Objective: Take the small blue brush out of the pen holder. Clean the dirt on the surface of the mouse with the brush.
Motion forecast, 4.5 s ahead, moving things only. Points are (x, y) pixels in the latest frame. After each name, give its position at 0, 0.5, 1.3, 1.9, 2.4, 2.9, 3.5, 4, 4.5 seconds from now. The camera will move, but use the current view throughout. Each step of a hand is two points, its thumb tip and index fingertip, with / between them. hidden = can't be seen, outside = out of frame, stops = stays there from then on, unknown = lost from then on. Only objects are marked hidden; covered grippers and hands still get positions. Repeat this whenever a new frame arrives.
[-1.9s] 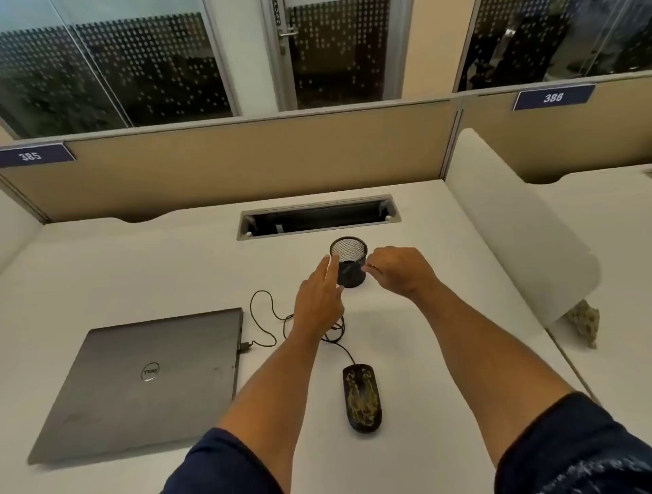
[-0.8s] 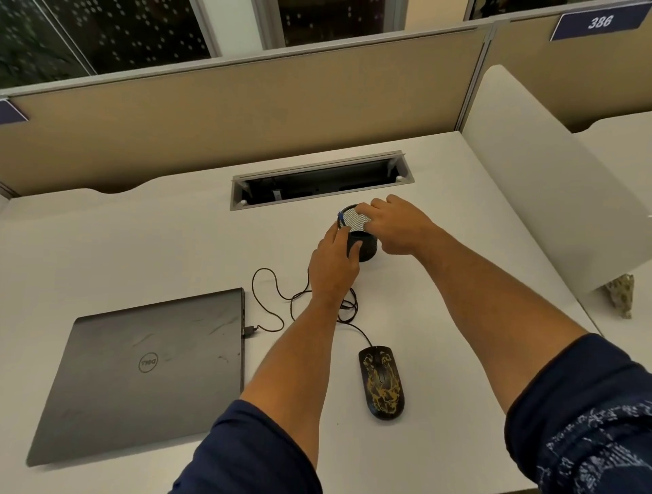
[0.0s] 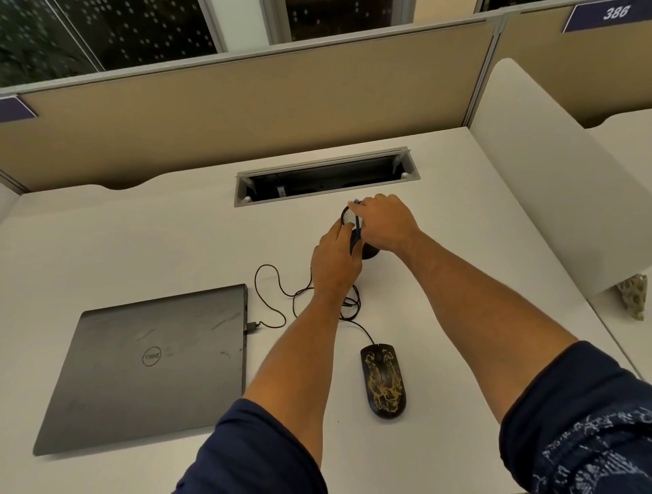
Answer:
small blue brush: (359, 224) (358, 220) (360, 228) (359, 227) (371, 216) (378, 258) (386, 303) (414, 320) (407, 350)
left hand: (361, 243)/(352, 225) (362, 245)/(350, 223) (362, 241)/(350, 222) (362, 242)/(347, 223) (361, 239)/(348, 214) (363, 260)/(365, 253) (371, 300)/(354, 319) (387, 395)/(353, 330) (396, 421)/(359, 341)
right hand: (353, 228)/(351, 202) (361, 221)/(365, 204) (366, 231)/(367, 204) (364, 233)/(362, 207) (394, 220)/(395, 204) (386, 257)/(400, 254) (397, 303)/(400, 304) (424, 320)/(420, 334) (412, 348)/(414, 360)

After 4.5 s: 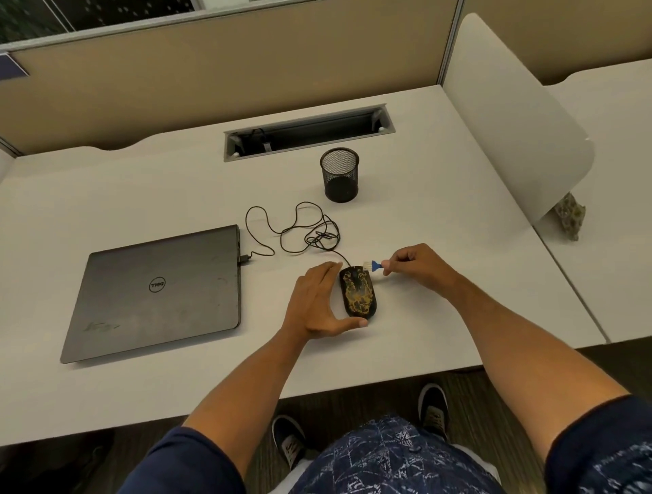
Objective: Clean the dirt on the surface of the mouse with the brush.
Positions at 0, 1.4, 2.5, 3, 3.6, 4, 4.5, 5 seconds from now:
small blue brush: (378, 266) (375, 270) (381, 270) (376, 268) (366, 263) (366, 263) (352, 263) (372, 272)
right hand: (382, 263)/(384, 274) (379, 264)/(386, 269) (384, 263)/(390, 267) (380, 263)/(386, 266) (368, 258)/(378, 264) (369, 257)/(378, 264) (353, 257)/(364, 259) (375, 267)/(382, 273)

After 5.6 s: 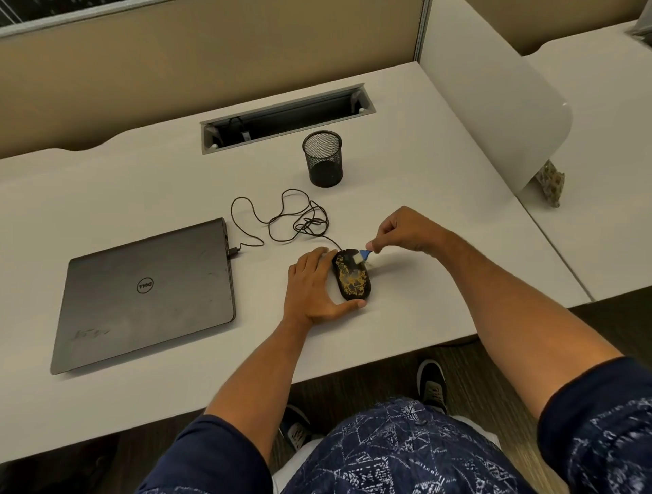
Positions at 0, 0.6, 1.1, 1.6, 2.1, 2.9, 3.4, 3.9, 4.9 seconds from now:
small blue brush: (365, 254) (366, 263) (362, 259) (366, 260) (361, 262) (363, 271) (363, 251) stops
right hand: (368, 249)/(377, 251) (368, 254)/(379, 257) (364, 251)/(375, 255) (366, 253)/(377, 256) (363, 255)/(375, 256) (366, 265)/(377, 266) (367, 244)/(375, 250) (366, 248)/(375, 255) (367, 250)/(376, 257)

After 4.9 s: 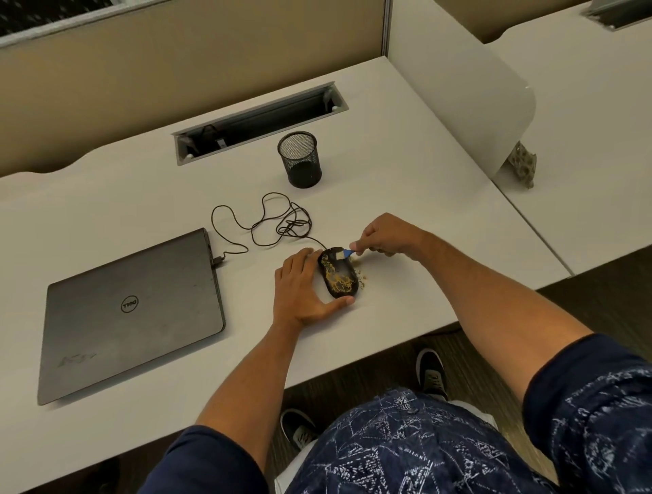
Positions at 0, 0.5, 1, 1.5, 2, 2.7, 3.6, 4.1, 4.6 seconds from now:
small blue brush: (347, 253) (351, 253) (350, 254) (353, 259) (350, 257) (349, 268) (362, 269) (364, 263) (359, 251)
right hand: (351, 247)/(361, 253) (353, 247)/(363, 252) (353, 248)/(362, 253) (356, 250)/(365, 255) (353, 250)/(363, 254) (351, 260)/(362, 264) (363, 262)/(373, 264) (363, 258)/(372, 260) (361, 245)/(369, 250)

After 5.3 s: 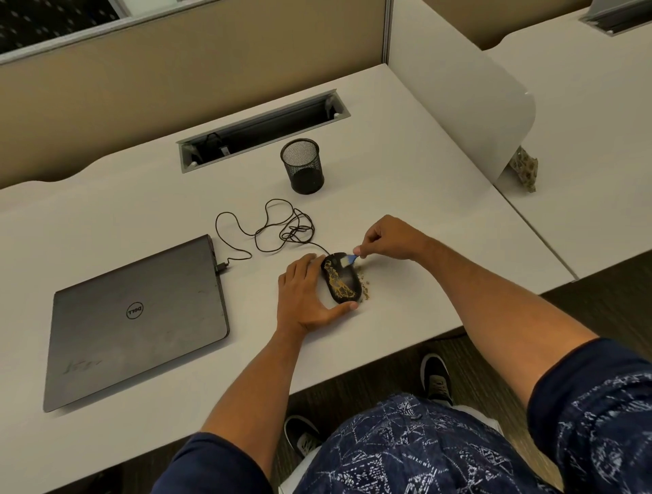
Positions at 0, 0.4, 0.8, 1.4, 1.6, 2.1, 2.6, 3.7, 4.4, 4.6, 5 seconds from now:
small blue brush: (351, 259) (352, 253) (354, 245) (348, 245) (355, 250) (353, 263) (359, 273) (365, 291) (368, 291) (361, 275) (353, 264)
right hand: (354, 252)/(363, 257) (354, 246)/(364, 252) (356, 239)/(364, 247) (352, 238)/(360, 245) (356, 244)/(364, 250) (356, 256)/(365, 260) (361, 265)/(369, 268) (364, 283)/(375, 282) (366, 285)/(377, 283) (363, 269)/(372, 271) (356, 257)/(366, 261)

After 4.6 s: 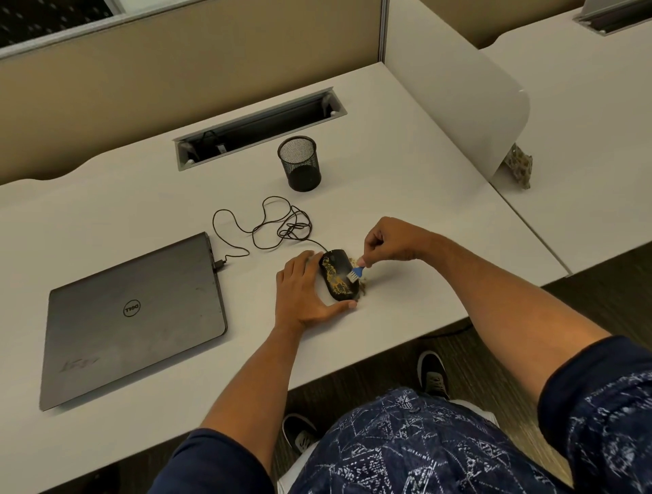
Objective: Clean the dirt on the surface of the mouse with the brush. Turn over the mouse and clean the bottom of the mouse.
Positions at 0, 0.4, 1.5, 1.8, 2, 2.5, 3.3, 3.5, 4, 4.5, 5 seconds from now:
small blue brush: (359, 271) (351, 261) (350, 236) (345, 233) (337, 228) (319, 230) (313, 252) (319, 260) (318, 263) (310, 258) (315, 262)
left hand: (357, 301)/(321, 255) (356, 301)/(321, 255) (356, 301)/(319, 254) (341, 278)/(315, 251) (331, 253)/(314, 239) (326, 238)/(333, 248) (306, 260)/(311, 264) (311, 260)/(314, 270) (309, 264)/(311, 278) (300, 258)/(306, 272) (307, 261)/(306, 273)
right hand: (360, 265)/(369, 266) (354, 253)/(363, 257) (359, 226)/(362, 238) (358, 228)/(356, 233) (354, 229)/(349, 228) (337, 247)/(338, 239) (345, 266)/(340, 250) stops

